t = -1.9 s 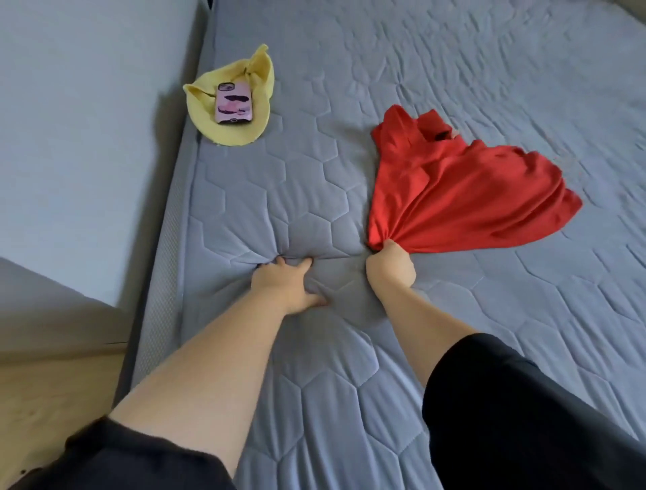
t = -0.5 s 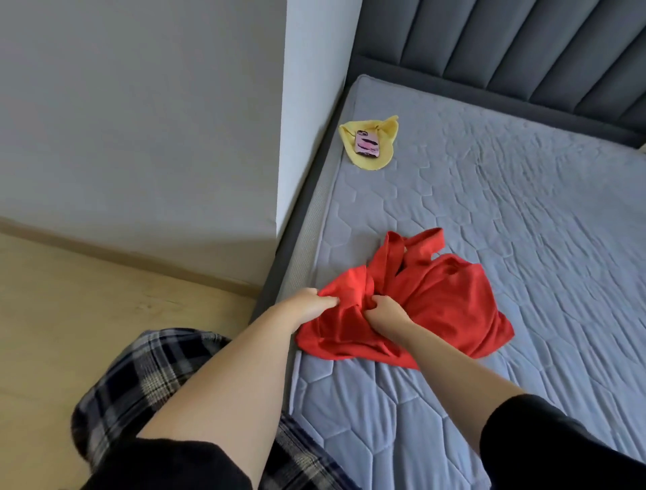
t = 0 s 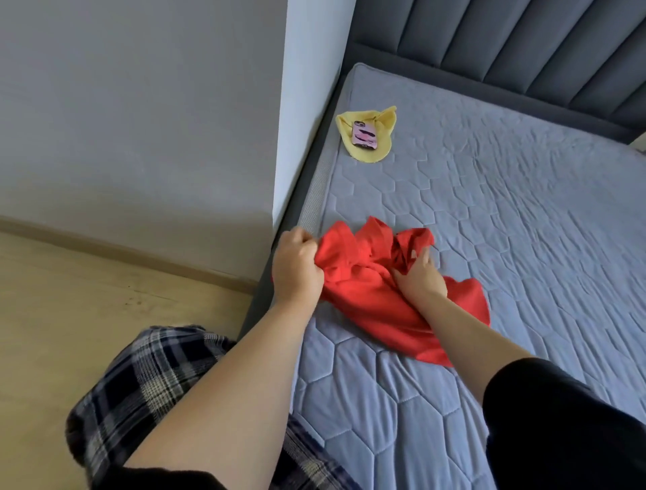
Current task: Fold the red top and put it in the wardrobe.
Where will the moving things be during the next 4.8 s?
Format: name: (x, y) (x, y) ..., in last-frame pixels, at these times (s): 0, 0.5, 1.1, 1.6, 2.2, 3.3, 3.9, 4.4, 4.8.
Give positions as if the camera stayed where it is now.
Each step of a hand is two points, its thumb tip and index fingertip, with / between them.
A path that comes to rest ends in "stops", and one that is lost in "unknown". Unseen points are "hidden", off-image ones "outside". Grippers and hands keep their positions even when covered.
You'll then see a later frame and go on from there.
red polo shirt: (389, 288) (357, 262) (370, 224) (354, 282) (354, 287) (300, 32) outside outside outside
left hand: (301, 266)/(311, 257) (320, 249)/(301, 249) (298, 258)/(312, 243) (254, 251)/(231, 247) (293, 262)/(293, 252) unknown
right hand: (391, 269)/(423, 250) (382, 226)/(379, 215) (400, 146)/(404, 136) (359, 277)/(364, 261) (356, 248)/(350, 234) unknown

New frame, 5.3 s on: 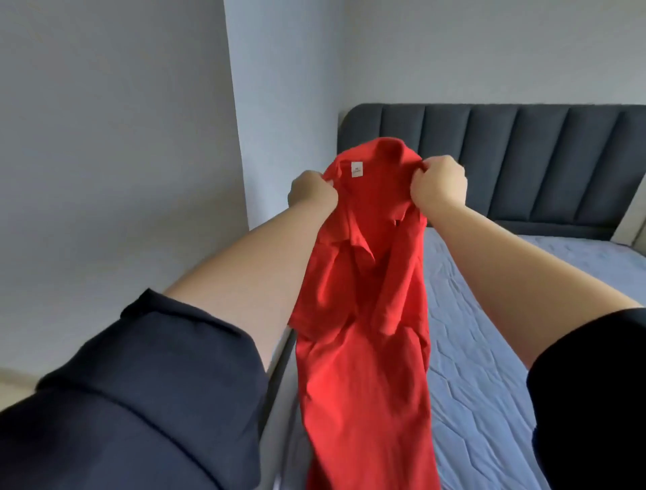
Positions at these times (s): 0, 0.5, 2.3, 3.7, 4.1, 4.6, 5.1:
red polo shirt: (365, 323) (352, 369) (357, 375) (359, 420) (355, 407) (361, 398) (365, 391)
left hand: (329, 180)/(325, 183) (339, 419)/(327, 388) (267, 431)/(280, 416) (296, 400)/(300, 403) (311, 349)/(312, 353) (304, 359)/(283, 355) (368, 481)/(359, 443)
right hand: (424, 175)/(417, 176) (353, 423)/(367, 400) (493, 442)/(502, 438) (355, 385)/(375, 368) (364, 359)/(368, 345) (406, 354)/(437, 363) (424, 413)/(441, 443)

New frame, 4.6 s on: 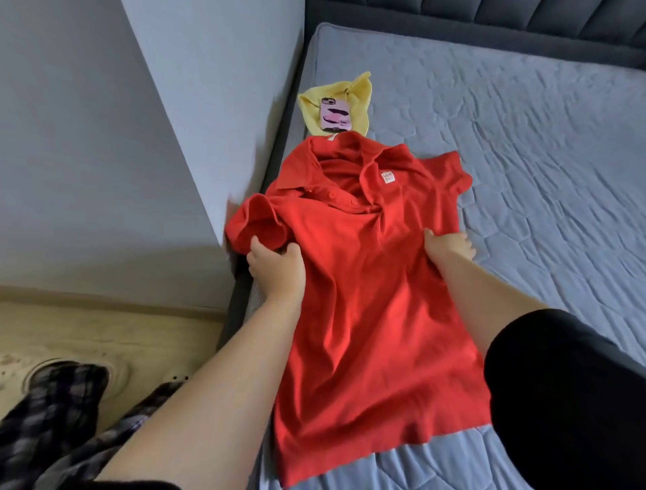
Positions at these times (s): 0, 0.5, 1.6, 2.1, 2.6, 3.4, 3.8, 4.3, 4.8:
red polo shirt: (368, 288) (381, 285) (423, 372) (424, 343) (395, 324) (397, 319) (410, 339) (407, 334) (409, 341)
left hand: (289, 245)/(253, 239) (399, 409)/(378, 356) (370, 388)/(377, 405) (203, 280)/(211, 277) (201, 303)/(223, 299) (231, 299)/(234, 294) (267, 261)/(268, 260) (282, 292)/(288, 287) (309, 325)/(300, 288)
right hand: (426, 228)/(462, 237) (455, 305)/(464, 331) (443, 366)/(448, 326) (377, 330)/(392, 305) (305, 268)/(317, 235) (314, 304)/(314, 277) (362, 287)/(350, 278) (312, 263)/(331, 251) (371, 264)/(366, 280)

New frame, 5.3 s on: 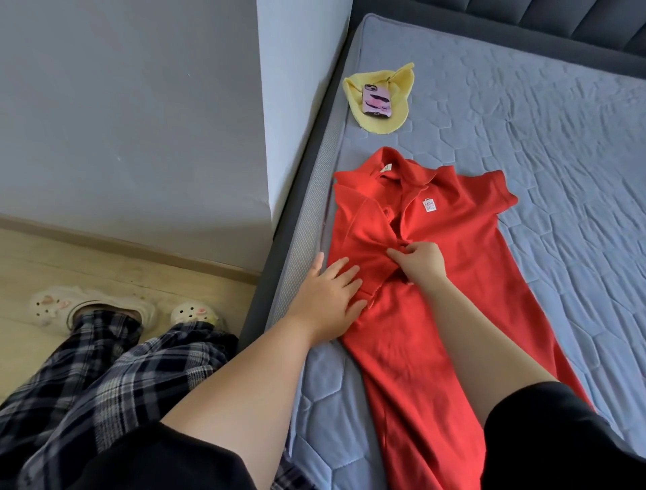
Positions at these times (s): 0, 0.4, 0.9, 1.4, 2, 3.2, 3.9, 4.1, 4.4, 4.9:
red polo shirt: (429, 308) (428, 306) (433, 289) (430, 294) (411, 295) (449, 353) (402, 306) (401, 301) (405, 302) (410, 302)
left hand: (363, 295)/(360, 275) (397, 260)/(397, 225) (411, 270)/(405, 235) (411, 272)/(404, 232) (349, 198)/(319, 182) (384, 267)/(351, 247) (367, 253)/(364, 219) (349, 271)/(347, 237) (340, 285)/(327, 289) (339, 337)/(329, 344)
right hand: (387, 248)/(399, 263) (452, 232)/(455, 228) (491, 201)/(491, 207) (452, 248)/(446, 228) (429, 186)/(433, 178) (453, 240)/(423, 216) (420, 224)/(423, 201) (430, 264)/(440, 238) (429, 299)/(443, 266) (411, 316)/(422, 282)

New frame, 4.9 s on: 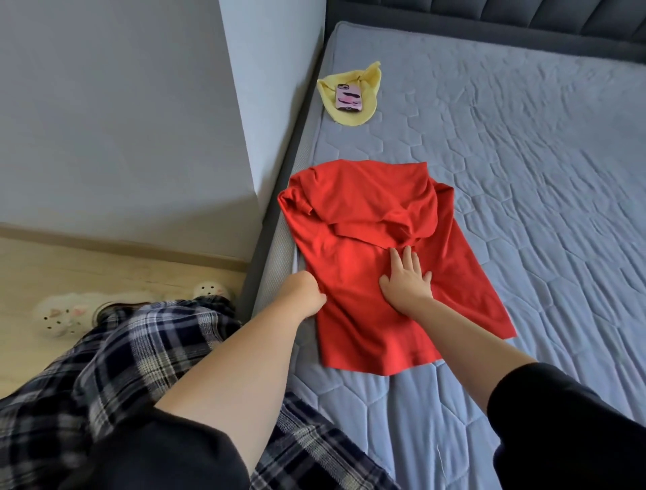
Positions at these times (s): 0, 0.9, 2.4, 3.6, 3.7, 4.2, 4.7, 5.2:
left hand: (321, 295)/(313, 303) (338, 267)/(330, 258) (325, 250)/(336, 233) (340, 244)/(328, 238) (356, 236)/(347, 217) (361, 264)/(351, 235) (391, 293)/(384, 261) (378, 274)/(385, 260)
right hand: (385, 276)/(394, 247) (376, 262)/(379, 258) (432, 225)/(436, 215) (449, 221)/(454, 225) (448, 217)/(450, 230) (488, 229)/(482, 243) (437, 241)/(433, 263) (425, 223)/(421, 229)

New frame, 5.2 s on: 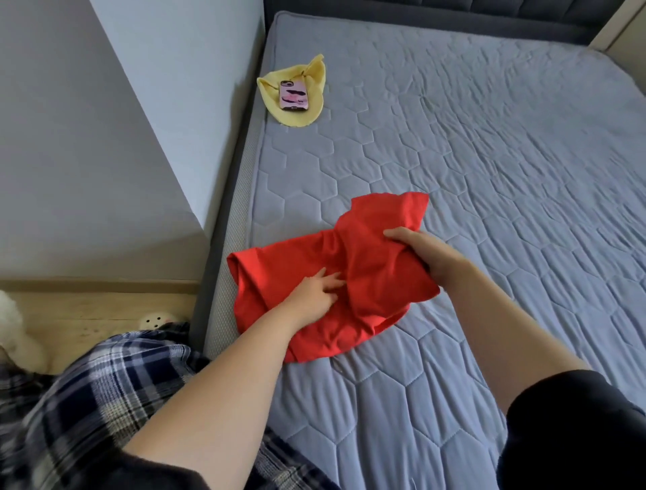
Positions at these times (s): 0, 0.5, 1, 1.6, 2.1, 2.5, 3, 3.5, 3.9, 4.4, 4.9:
red polo shirt: (338, 278) (290, 313) (306, 296) (308, 292) (346, 284) (349, 284) (339, 284) (309, 164) (309, 258) stops
left hand: (337, 291)/(344, 273) (265, 241)/(258, 249) (267, 254)/(282, 237) (248, 226)/(271, 227) (274, 274)/(234, 261) (276, 261)/(248, 257) (280, 278)/(273, 263) (255, 194)/(265, 183) (252, 297)/(265, 293) (265, 258)/(257, 250) (276, 240)/(268, 229)
right hand: (380, 233)/(377, 239) (293, 278)/(282, 286) (343, 243)/(334, 229) (333, 251)/(323, 229) (341, 257)/(343, 230) (347, 260)/(346, 216) (359, 266)/(356, 245) (371, 158)/(369, 145) (349, 275)/(339, 268) (311, 254)/(303, 239) (347, 219)/(339, 226)

